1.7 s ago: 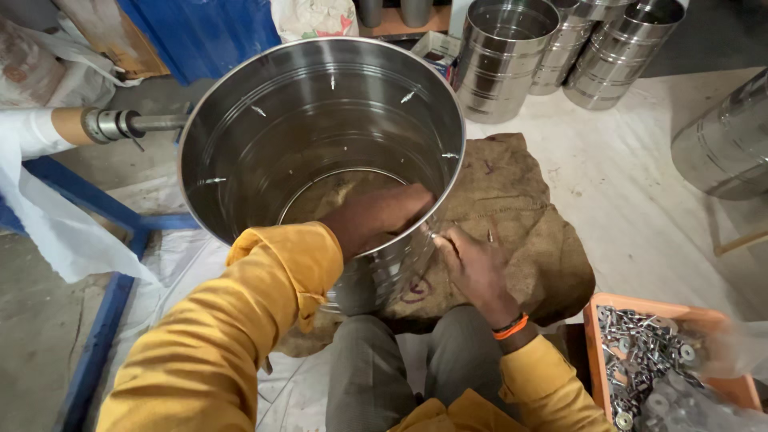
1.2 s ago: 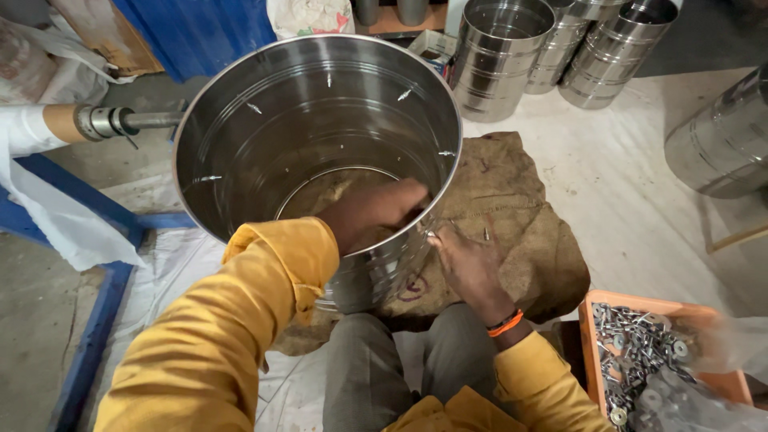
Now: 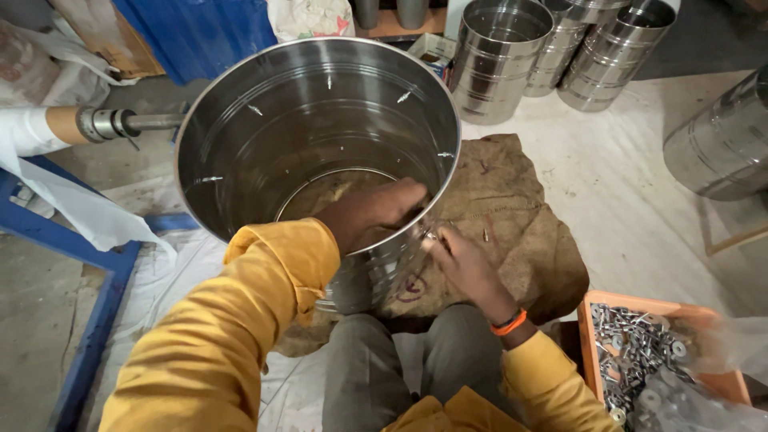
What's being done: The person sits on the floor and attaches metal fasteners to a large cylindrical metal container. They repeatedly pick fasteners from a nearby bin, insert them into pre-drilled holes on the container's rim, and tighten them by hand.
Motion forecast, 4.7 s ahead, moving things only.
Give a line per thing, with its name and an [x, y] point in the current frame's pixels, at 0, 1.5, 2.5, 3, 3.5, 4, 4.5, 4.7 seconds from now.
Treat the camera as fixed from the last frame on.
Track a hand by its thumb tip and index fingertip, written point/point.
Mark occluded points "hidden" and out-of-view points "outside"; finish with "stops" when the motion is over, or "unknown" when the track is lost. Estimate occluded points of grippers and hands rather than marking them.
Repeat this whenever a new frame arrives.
right hand: [428, 242]/[439, 243] [428, 239]/[434, 248] [429, 239]/[433, 245] [429, 240]/[434, 249] [438, 250]/[450, 238] [435, 260]/[448, 242] [440, 251]/[454, 244] [435, 234]/[432, 248]

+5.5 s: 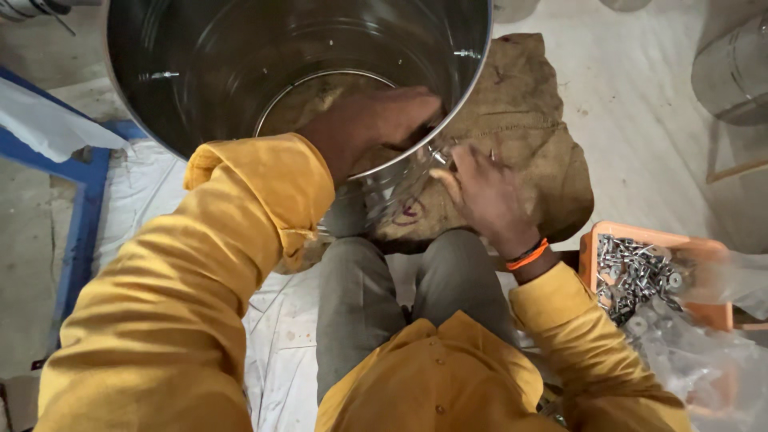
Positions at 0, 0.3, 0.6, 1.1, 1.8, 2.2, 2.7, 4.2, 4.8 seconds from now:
large steel cylindrical container: [304, 74] [304, 74] [304, 74] [304, 74] [304, 74] [300, 107] [321, 95] [364, 86] [355, 107]
blue-handled scissors: hidden hidden hidden hidden hidden [487, 171] [487, 171] [490, 154] [512, 196]
left hand: [418, 143]/[431, 125] [428, 129]/[433, 121] [433, 128]/[437, 121] [415, 142]/[428, 122] [415, 114]/[421, 105] [245, 202]/[227, 166] [381, 162]/[338, 165] [428, 141]/[395, 151] [430, 137]/[396, 149]
right hand: [437, 173]/[457, 161] [444, 164]/[450, 160] [441, 157]/[435, 167] [440, 161]/[454, 165] [435, 188]/[447, 180] [481, 266]/[487, 275] [472, 284]/[472, 278] [487, 163]/[500, 146] [508, 207]/[506, 187]

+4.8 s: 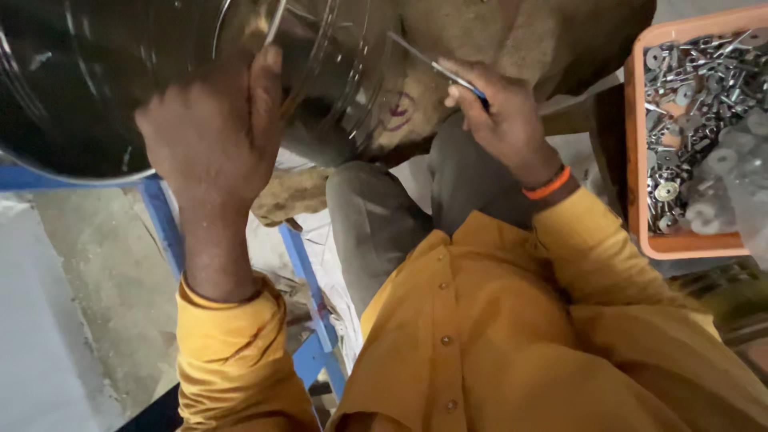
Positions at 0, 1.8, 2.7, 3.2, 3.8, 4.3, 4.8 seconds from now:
large steel cylindrical container: [192, 54] [152, 123] [186, 141] [182, 141] [178, 141] stops
blue-handled scissors: [450, 76] [375, 81] [370, 96] [367, 104] [373, 100] [351, 80] [370, 93]
left hand: [264, 59]/[251, 89] [251, 71]/[230, 77] [272, 71]/[257, 99] unknown
right hand: [457, 89]/[445, 65] [390, 81]/[378, 64] [386, 82]/[367, 62] [369, 82]/[369, 95] [393, 121]/[379, 75] [419, 76]/[381, 43] [383, 101]/[368, 61]

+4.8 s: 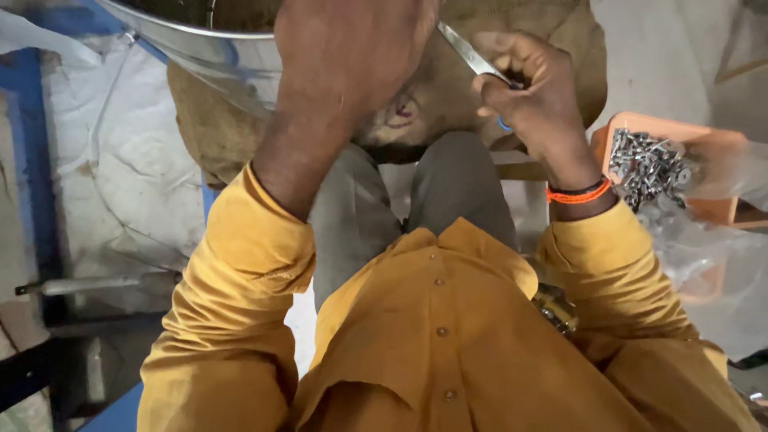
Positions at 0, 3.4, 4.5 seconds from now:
large steel cylindrical container: [234, 36] hidden outside
blue-handled scissors: [480, 66] [478, 80] [523, 78]
right hand: [477, 80]/[475, 41] [477, 55]/[443, 67] [496, 125]/[498, 94]

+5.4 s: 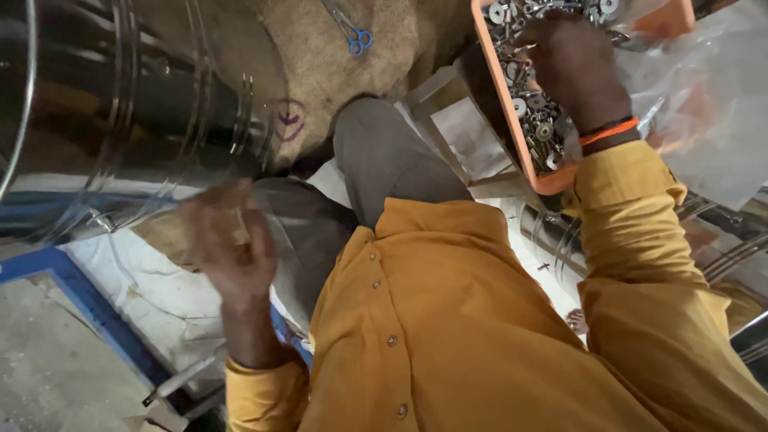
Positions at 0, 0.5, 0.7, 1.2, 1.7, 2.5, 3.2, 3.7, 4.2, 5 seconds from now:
metal eye bolt fastener: hidden hidden hidden hidden [497, 132] [408, 149] [388, 170] [365, 181] [354, 177] [335, 173]
left hand: [244, 203]/[243, 189] [319, 204]/[320, 193] [323, 200]/[324, 190] [467, 135]/[469, 103] [493, 138]/[499, 131] [408, 151]/[409, 150] [375, 169]/[382, 165] [353, 178]/[359, 175] [337, 177]/[344, 173] [318, 175]/[322, 175]
right hand: [532, 49]/[522, 48] [496, 36]/[504, 27] [518, 31]/[519, 21] [550, 80]/[560, 62] [506, 132]/[515, 106] [544, 110]/[545, 111] [510, 76]/[515, 76] [508, 80]/[512, 72] [423, 149]/[429, 146] [345, 181]/[339, 163]

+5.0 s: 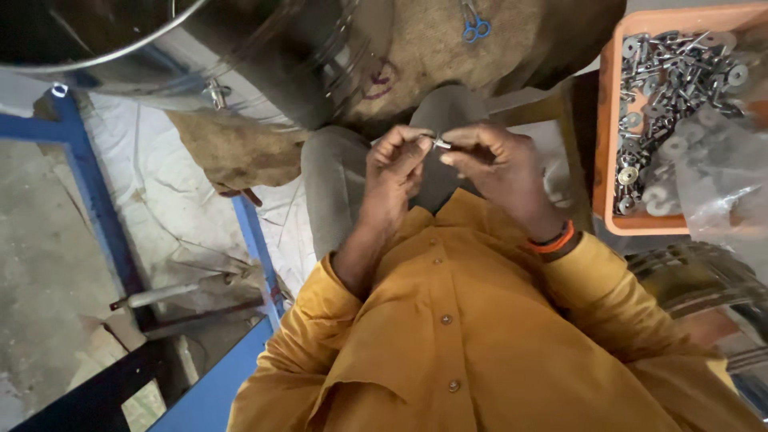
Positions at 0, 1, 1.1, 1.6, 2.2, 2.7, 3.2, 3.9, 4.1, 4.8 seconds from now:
metal eye bolt fastener: [440, 143] outside outside outside outside outside [340, 6] [333, 5] stops
small metal nut: [421, 139] hidden hidden [314, 214] hidden hidden hidden hidden hidden hidden
left hand: [423, 139]/[425, 140] [319, 207]/[316, 197] [319, 209]/[317, 200] [316, 214]/[318, 206] outside outside [319, 0]/outside outside outside outside
right hand: [447, 153]/[448, 134] outside outside outside [354, 14]/outside [355, 13]/outside [351, 19]/[352, 1] [349, 15]/[368, 23] [346, 19]/[364, 16] [348, 22]/[366, 30]

